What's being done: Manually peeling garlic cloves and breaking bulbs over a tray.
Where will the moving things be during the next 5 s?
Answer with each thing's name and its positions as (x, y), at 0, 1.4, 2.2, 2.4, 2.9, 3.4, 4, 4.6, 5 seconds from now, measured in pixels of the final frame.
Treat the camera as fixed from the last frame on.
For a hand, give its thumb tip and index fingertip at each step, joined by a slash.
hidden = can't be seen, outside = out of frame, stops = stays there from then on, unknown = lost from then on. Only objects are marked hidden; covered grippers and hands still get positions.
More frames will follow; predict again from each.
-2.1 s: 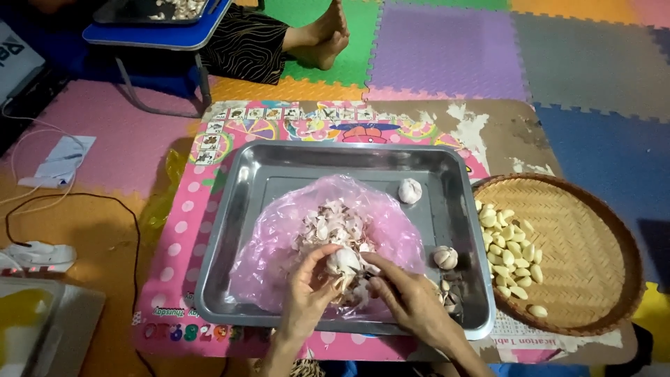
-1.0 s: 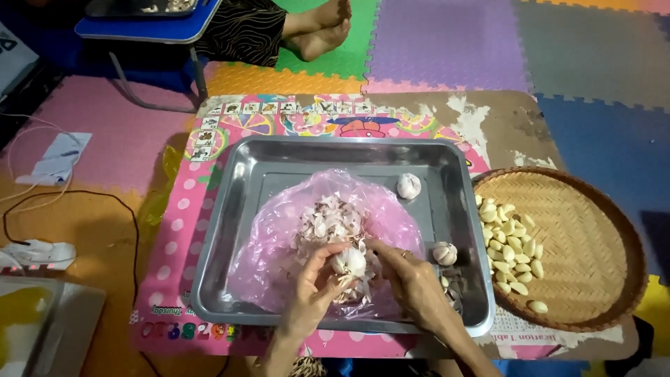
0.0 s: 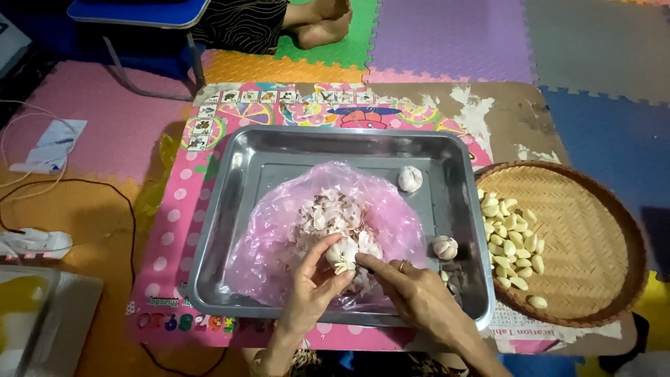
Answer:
left hand: (351, 278)/(340, 234) (345, 276)/(327, 238) (346, 275)/(330, 243) (346, 276)/(325, 243) (348, 276)/(324, 242) (347, 275)/(329, 243) stops
right hand: (384, 288)/(361, 255) (369, 279)/(352, 251) (378, 275)/(353, 250) (367, 281)/(351, 248) (365, 283)/(349, 251) (373, 271)/(357, 241) (365, 277)/(351, 245) (376, 269)/(361, 239) (379, 260)/(366, 232)

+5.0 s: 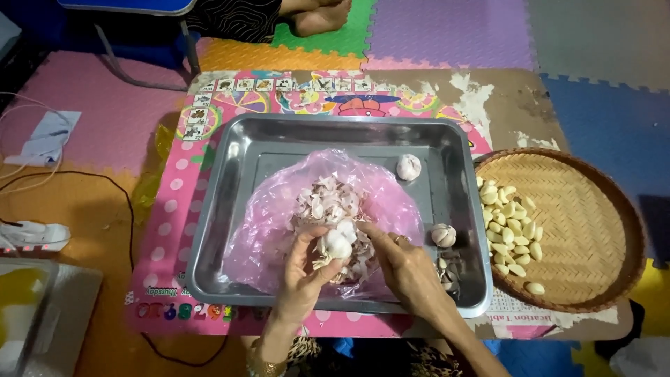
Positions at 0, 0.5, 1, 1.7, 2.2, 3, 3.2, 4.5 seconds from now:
white garlic bulb: (336, 245) (333, 240) (338, 252) (365, 252) (356, 245) (341, 236) stops
small dark knife: (362, 249) (364, 247) (366, 245) (370, 242) (391, 229) (366, 248) stops
left hand: (342, 267)/(329, 231) (338, 259)/(324, 222) (343, 269)/(334, 234) (350, 261)/(346, 225) (358, 256)/(361, 261) (350, 255)/(347, 214) (350, 255)/(342, 221) (352, 264)/(346, 226)
right hand: (377, 249)/(364, 222) (364, 260)/(352, 230) (367, 249)/(352, 222) (375, 254)/(365, 224) (396, 235)/(386, 211) (371, 265)/(360, 231) (379, 269)/(360, 233) (363, 264)/(359, 226)

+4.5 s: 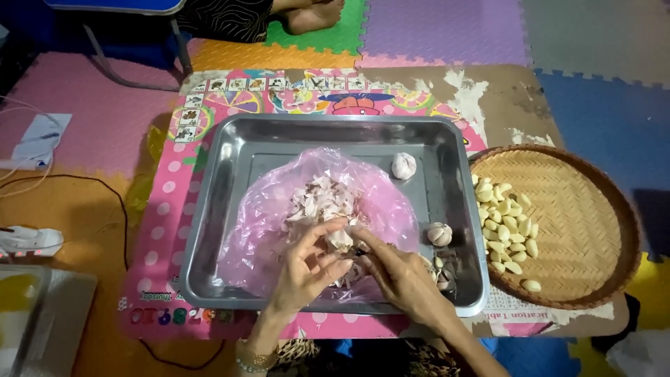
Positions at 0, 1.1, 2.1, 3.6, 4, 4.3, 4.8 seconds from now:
small dark knife: (359, 251) hidden hidden (362, 246) (373, 236) (361, 248) (359, 253)
left hand: (348, 264)/(342, 226) (341, 251)/(333, 218) (343, 250)/(327, 218) (337, 250)/(327, 209) (343, 258)/(329, 221) stops
right hand: (360, 264)/(355, 226) (379, 257)/(365, 225) (371, 260)/(355, 230) (366, 259)/(355, 230) (379, 253)/(365, 224) (371, 268)/(356, 233) (372, 275)/(353, 236)

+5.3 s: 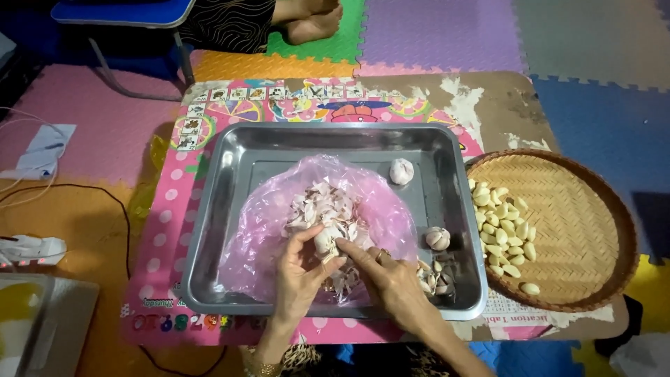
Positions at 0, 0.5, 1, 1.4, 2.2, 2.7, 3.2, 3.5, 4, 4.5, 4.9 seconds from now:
right hand: (362, 272)/(343, 239) (353, 259)/(341, 235) (369, 253)/(353, 224) (359, 270)/(341, 237) (363, 264)/(345, 230) (360, 273)/(345, 241) (358, 263)/(349, 234) (366, 262)/(349, 231) (361, 270)/(347, 240) (374, 262)/(353, 233) (363, 273)/(348, 240)

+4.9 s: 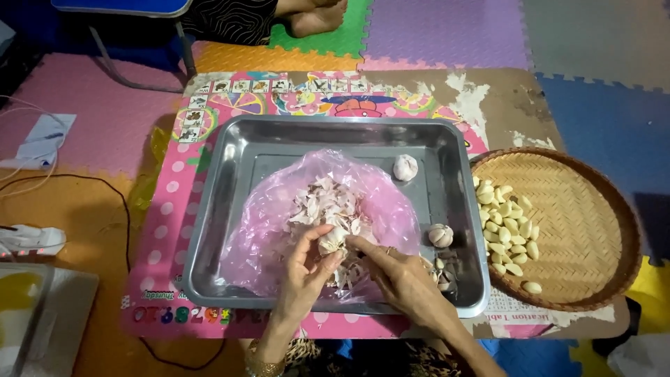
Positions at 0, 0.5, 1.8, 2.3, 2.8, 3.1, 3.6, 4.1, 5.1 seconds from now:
left hand: (340, 259)/(333, 228) (341, 260)/(334, 230) (337, 258)/(327, 221) (339, 258)/(329, 226) (334, 260)/(335, 254) (338, 265)/(338, 263) (343, 271)/(342, 264) (347, 268)/(336, 232) (346, 269)/(333, 230)
right hand: (366, 270)/(352, 236) (367, 262)/(355, 234) (365, 270)/(352, 238) (364, 269)/(349, 239) (381, 254)/(363, 223) (376, 260)/(361, 234) (375, 279)/(356, 243) (382, 273)/(365, 240) (373, 276)/(357, 244)

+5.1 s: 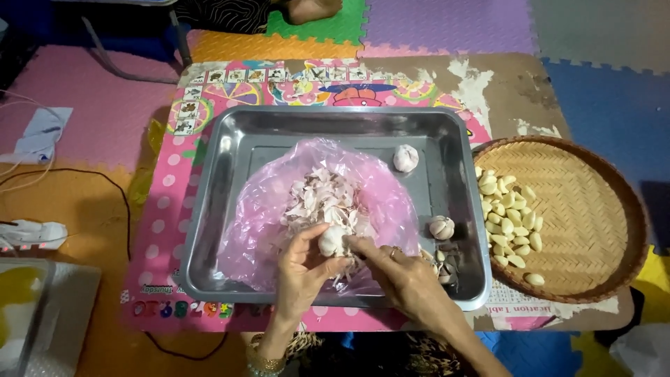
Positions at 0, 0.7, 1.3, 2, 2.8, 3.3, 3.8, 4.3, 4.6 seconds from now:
white garlic bulb: (334, 241) (333, 241) (323, 239) (318, 240) (317, 240) (323, 248) (318, 234) stops
small dark knife: (357, 256) (362, 257) (349, 250) hidden hidden hidden (351, 245) (357, 241) (361, 238)
left hand: (343, 264)/(329, 225) (345, 262)/(325, 228) (338, 258)/(311, 227) (335, 258)/(307, 228) (332, 256)/(307, 229) (330, 272)/(312, 238) (324, 258)/(307, 222) (326, 262)/(313, 222) (321, 257)/(313, 221)
right hand: (371, 271)/(354, 238) (372, 269)/(361, 245) (353, 259)/(347, 239) (353, 257)/(338, 234) (354, 253)/(343, 225) (366, 232)/(358, 207) (355, 260)/(340, 228) (376, 248)/(358, 216) (360, 249)/(347, 220)

